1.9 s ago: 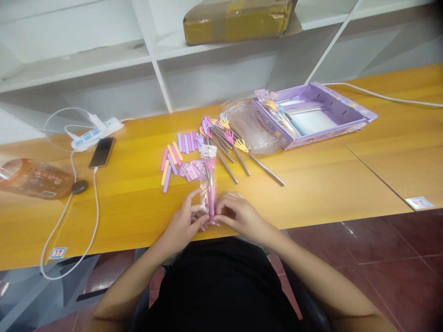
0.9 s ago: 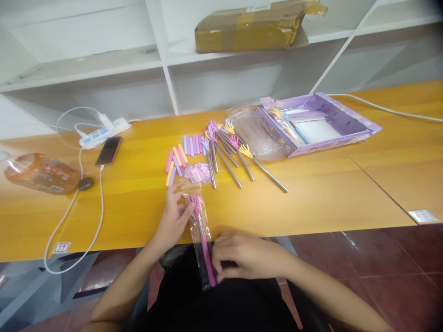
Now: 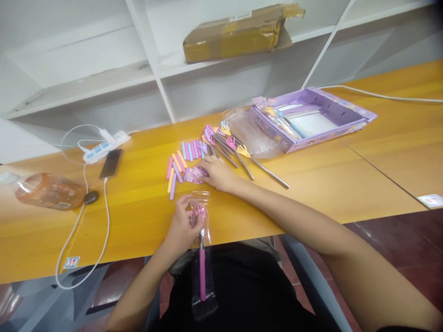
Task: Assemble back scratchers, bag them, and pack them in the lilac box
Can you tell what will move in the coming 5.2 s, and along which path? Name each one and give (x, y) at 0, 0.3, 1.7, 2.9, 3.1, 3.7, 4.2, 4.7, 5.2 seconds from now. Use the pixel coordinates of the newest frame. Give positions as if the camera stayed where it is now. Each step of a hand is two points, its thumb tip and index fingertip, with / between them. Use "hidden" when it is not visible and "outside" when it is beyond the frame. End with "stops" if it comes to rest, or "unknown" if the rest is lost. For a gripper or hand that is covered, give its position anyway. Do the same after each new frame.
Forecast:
small pink label card: hidden (199, 170) (202, 211) (219, 193) (219, 191) (220, 191) (216, 197) (219, 193) (221, 194)
left hand: (203, 217)/(191, 198) (202, 217)/(192, 199) (203, 219)/(190, 199) (210, 223)/(219, 204) (210, 222)/(216, 203) (212, 226)/(214, 200) (212, 228)/(216, 203) (210, 229)/(216, 204) (211, 233)/(221, 208)
right hand: (199, 178)/(196, 169) (201, 175)/(197, 170) (209, 222)/(206, 225) (227, 193)/(228, 195) (228, 192)/(228, 192) (230, 193)/(229, 191) (226, 198)/(223, 198) (230, 193)/(224, 188) (224, 197)/(224, 192)

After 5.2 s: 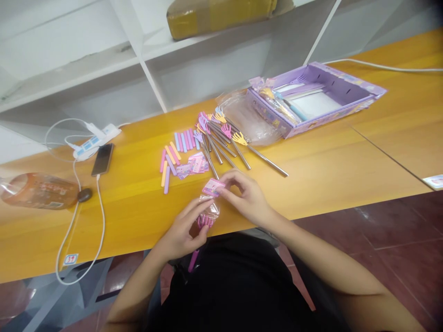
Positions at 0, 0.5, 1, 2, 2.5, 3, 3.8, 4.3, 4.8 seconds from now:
small pink label card: (213, 187) (212, 189) (210, 191) (207, 195) (206, 198) (205, 201) (209, 208) (207, 206) (203, 208)
left hand: (205, 226)/(215, 201) (205, 225)/(213, 201) (203, 224)/(211, 200) (204, 224)/(211, 200) (203, 223)/(210, 199) (204, 224)/(211, 199) (207, 226)/(209, 197) (206, 225)/(200, 197) (206, 225)/(201, 200)
right hand: (217, 189)/(216, 185) (219, 187)/(221, 188) (219, 190)/(218, 190) (222, 197)/(211, 190) (220, 198)/(207, 188) (219, 204)/(204, 192) (216, 200)/(211, 198) (217, 200)/(214, 196) (212, 211)/(207, 208)

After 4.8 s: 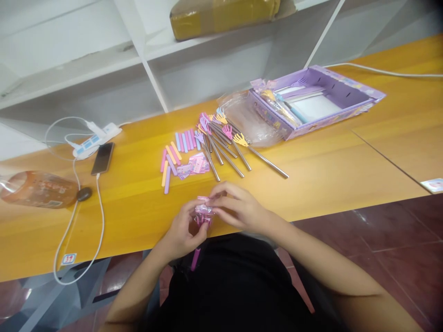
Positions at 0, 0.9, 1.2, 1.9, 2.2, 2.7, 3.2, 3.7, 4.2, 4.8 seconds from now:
pink back scratcher in clear bag: (200, 240) (196, 236) (187, 237) (259, 126) (273, 105) stops
small pink label card: (204, 208) (198, 200) (169, 195) (237, 106) (253, 85) stops
pink handle grip: (163, 160) (163, 160) (163, 160) (163, 160) (163, 160) (163, 160) (163, 160) (163, 162) (146, 180) (201, 209)
telescopic rod with pink claw: hidden hidden hidden hidden hidden hidden hidden hidden (259, 157) (262, 204)
left hand: (206, 225)/(202, 201) (200, 218)/(185, 199) (178, 207)/(153, 197) (190, 212)/(191, 200) (194, 213)/(196, 202) (198, 215)/(204, 210) (157, 195)/(161, 194) (163, 162)/(159, 173) (152, 187)/(151, 196) (193, 214)/(196, 215)
right hand: (213, 211)/(208, 208) (212, 204)/(213, 204) (198, 247)/(202, 242) unknown

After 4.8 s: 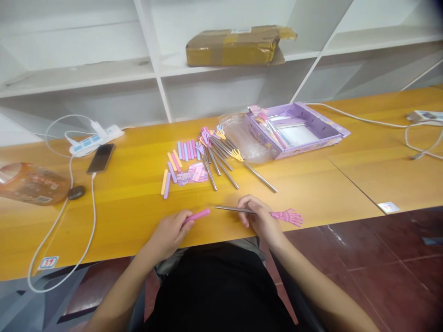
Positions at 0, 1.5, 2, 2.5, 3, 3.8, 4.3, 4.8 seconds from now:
pink handle grip: (197, 216) (206, 236) (202, 229) (202, 226) (199, 228) (200, 229) (193, 238) (183, 240)
telescopic rod with pink claw: (256, 212) (249, 231) (240, 221) (241, 214) (235, 218) (228, 221) (225, 240) (219, 238)
left hand: (191, 219)/(192, 221) (196, 237)/(196, 242) (194, 234)/(192, 237) (194, 231)/(192, 235) (194, 232)/(191, 235) (194, 234)/(193, 238) (188, 235)/(188, 239) (201, 236)/(202, 245)
right hand: (247, 201)/(239, 209) (230, 219)/(227, 232) (265, 202)/(250, 218) (265, 192)/(254, 207) (254, 198)/(248, 211) (241, 204)/(234, 217) (226, 253)/(234, 243) (221, 238)/(224, 243)

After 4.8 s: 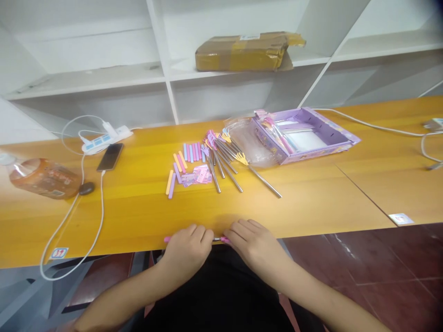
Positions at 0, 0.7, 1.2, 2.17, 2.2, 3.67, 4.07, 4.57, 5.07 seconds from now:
pink handle grip: (186, 239) (111, 227) (109, 235) (188, 235) (188, 235) (116, 225) (114, 221) (168, 217) (178, 222)
telescopic rod with pink claw: (221, 239) (230, 228) (224, 231) (219, 236) (219, 235) (233, 222) (229, 218) (218, 217) (209, 222)
left hand: (204, 236)/(204, 245) (130, 214)/(125, 229) (135, 221)/(129, 236) (200, 233)/(203, 236) (200, 233)/(203, 236) (134, 214)/(132, 226) (133, 211)/(129, 223) (183, 208)/(182, 220) (192, 218)/(193, 222)
right hand: (224, 240)/(226, 245) (333, 225)/(320, 226) (307, 224)/(304, 227) (228, 231)/(228, 239) (227, 231)/(228, 239) unknown

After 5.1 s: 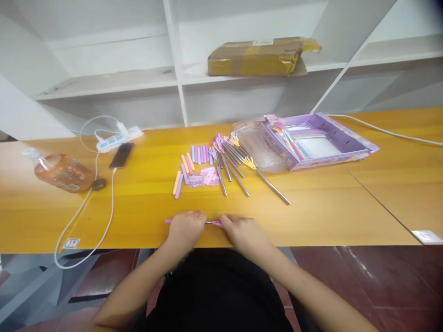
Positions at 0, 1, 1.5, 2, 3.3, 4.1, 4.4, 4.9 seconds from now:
pink handle grip: (184, 221) (132, 217) (131, 218) (137, 221) (196, 219) (195, 219) (199, 211) (204, 212)
telescopic rod with pink claw: (215, 223) (233, 216) (242, 222) (240, 215) (226, 219) (226, 221) (224, 202) (217, 189)
empty clear plastic bag: hidden hidden hidden hidden hidden (270, 145) (280, 140) (185, 193)
left hand: (198, 218)/(199, 223) (147, 213)/(153, 212) (145, 213)/(145, 216) (143, 214)/(150, 213) (195, 215)/(196, 220) (197, 218)/(197, 223) (199, 212)/(201, 208) (212, 222)/(212, 227)
right hand: (223, 225)/(226, 228) (313, 213)/(304, 207) (336, 217)/(328, 211) (329, 215)/(331, 206) (267, 161)/(272, 160) (285, 153)/(282, 148) (295, 150)/(292, 147) (230, 220)/(225, 226)

